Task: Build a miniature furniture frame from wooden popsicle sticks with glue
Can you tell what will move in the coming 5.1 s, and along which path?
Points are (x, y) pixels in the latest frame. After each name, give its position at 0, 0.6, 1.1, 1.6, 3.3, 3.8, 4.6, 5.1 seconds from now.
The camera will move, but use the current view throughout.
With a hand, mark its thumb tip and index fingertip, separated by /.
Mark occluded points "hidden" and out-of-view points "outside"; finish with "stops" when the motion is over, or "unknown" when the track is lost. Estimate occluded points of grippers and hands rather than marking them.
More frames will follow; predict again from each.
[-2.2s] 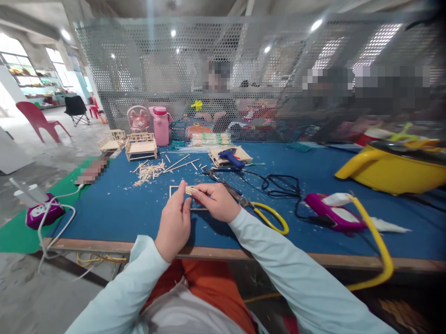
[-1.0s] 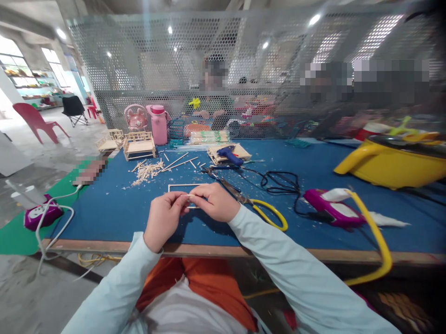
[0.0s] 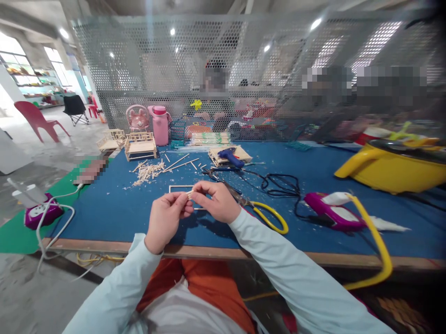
bundle of short wooden sticks: (190, 195) (189, 195) (190, 193) (202, 178) (201, 184) (200, 182) (193, 201) (199, 212)
scissors with red and yellow handles: (249, 204) (241, 203) (251, 215) (216, 202) hidden (210, 204) (266, 206) (259, 199)
left hand: (190, 192)/(191, 197) (189, 192)/(189, 198) (190, 190)/(190, 197) (201, 173)/(200, 180) (202, 181)/(202, 186) (201, 179)/(199, 183) (196, 194)/(193, 203) (198, 208)/(200, 220)
right hand: (190, 195)/(192, 200) (235, 195)/(233, 198) (267, 224)/(258, 200) (205, 213)/(204, 195) unknown

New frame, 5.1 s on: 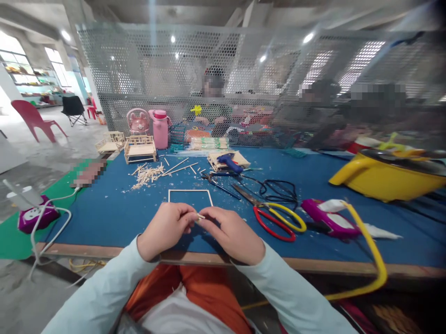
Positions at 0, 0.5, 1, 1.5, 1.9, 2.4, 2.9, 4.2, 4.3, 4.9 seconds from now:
bundle of short wooden sticks: (199, 217) (194, 211) (192, 208) (194, 217) (194, 217) (196, 216) (195, 213) (194, 182) stops
left hand: (197, 213)/(199, 225) (197, 213)/(197, 200) (199, 208)/(201, 222) (201, 212)/(203, 220) (201, 211)/(203, 219) (200, 211)/(201, 205) (202, 212)/(182, 186) (198, 181)/(190, 164) (198, 181)/(190, 164) (196, 178)/(187, 163)
right hand: (198, 219)/(198, 223) (193, 214)/(191, 229) (188, 211)/(185, 230) (191, 229)/(190, 204) (190, 227)/(187, 206) (190, 223)/(188, 208) (188, 223)/(187, 206) (191, 188)/(189, 178) stops

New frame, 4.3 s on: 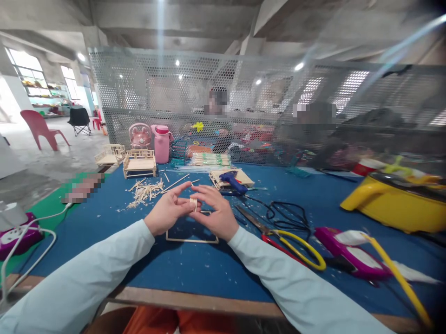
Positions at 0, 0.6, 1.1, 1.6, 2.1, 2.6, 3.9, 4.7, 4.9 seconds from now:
bundle of short wooden sticks: (194, 203) (197, 204) (192, 202) (191, 203) (192, 204) (168, 200) (166, 195) (191, 207) (192, 205)
left hand: (199, 204)/(191, 182) (197, 200)/(187, 181) (199, 205)/(186, 179) (195, 205)/(189, 187) (199, 207)/(188, 184) (174, 200)/(172, 188) (168, 198)/(168, 184) (196, 209)/(189, 190) (198, 208)/(195, 193)
right hand: (190, 211)/(190, 199) (192, 210)/(192, 198) (187, 226)/(195, 183) (189, 218)/(193, 191) (192, 213)/(194, 193) (207, 215)/(202, 208) (207, 221)/(197, 210) (200, 206)/(192, 200) (193, 216)/(188, 195)

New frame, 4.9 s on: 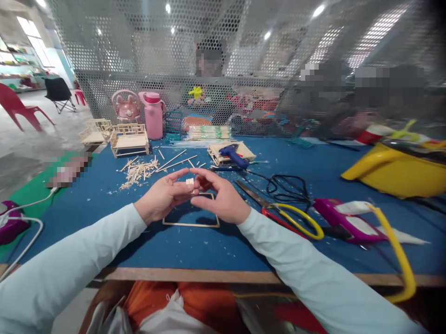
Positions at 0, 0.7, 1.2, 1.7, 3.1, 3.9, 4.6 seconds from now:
bundle of short wooden sticks: (190, 184) (192, 196) (193, 177) (191, 187) (191, 185) (192, 183) (189, 182)
left hand: (196, 186)/(193, 170) (196, 197)/(192, 179) (193, 171)/(187, 155) (200, 188)/(186, 159) (197, 186)/(186, 161) (197, 187)/(181, 160) (197, 186)/(182, 160)
right hand: (191, 195)/(186, 173) (189, 203)/(187, 190) (191, 181)/(186, 169) (190, 191)/(186, 180) (189, 192)/(185, 178) (192, 190)/(187, 177) (187, 194)/(187, 171)

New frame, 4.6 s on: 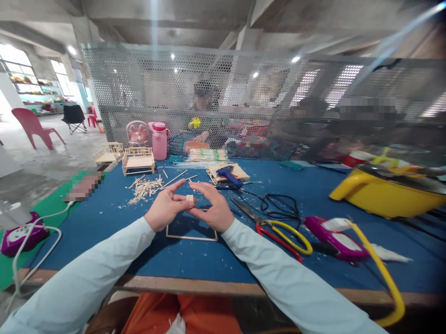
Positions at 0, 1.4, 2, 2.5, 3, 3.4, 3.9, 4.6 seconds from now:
bundle of short wooden sticks: (190, 199) (193, 199) (194, 209) (195, 212) (198, 209) (199, 211) (197, 211) (195, 209)
scissors with red and yellow handles: (262, 223) (261, 219) (226, 217) (228, 219) (234, 218) (219, 201) (203, 203) (202, 199)
left hand: (196, 202)/(183, 179) (200, 203)/(194, 184) (200, 217)/(187, 173) (200, 217)/(188, 174) (202, 216)/(185, 173) (205, 217)/(187, 177) (201, 219)/(186, 181) (209, 219)/(202, 221)
right hand: (188, 209)/(188, 188) (277, 233)/(262, 215) (217, 230)/(220, 212) (220, 229)/(219, 215) (239, 221)/(225, 212) (203, 211)/(206, 197) (195, 210)/(192, 197) (196, 209)/(191, 197)

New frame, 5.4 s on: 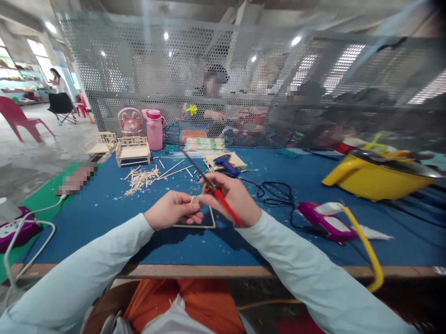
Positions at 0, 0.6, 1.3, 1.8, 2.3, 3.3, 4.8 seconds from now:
bundle of short wooden sticks: (196, 200) (194, 200) (195, 199) (196, 201) (194, 199) (195, 199) (181, 186)
scissors with red and yellow handles: (213, 189) (216, 202) (215, 203) (217, 205) (223, 197) (225, 195) (246, 202)
left hand: (206, 207)/(203, 211) (203, 204)/(200, 211) (198, 207)/(202, 213) (197, 209)/(203, 215) (202, 205)/(203, 210) (204, 204)/(204, 206) (191, 189)/(180, 199)
right hand: (201, 196)/(201, 184) (209, 227)/(208, 199) (208, 232)/(206, 198) (209, 232)/(206, 199) (211, 221)/(211, 193) (212, 210)/(214, 193) (182, 182)/(185, 187)

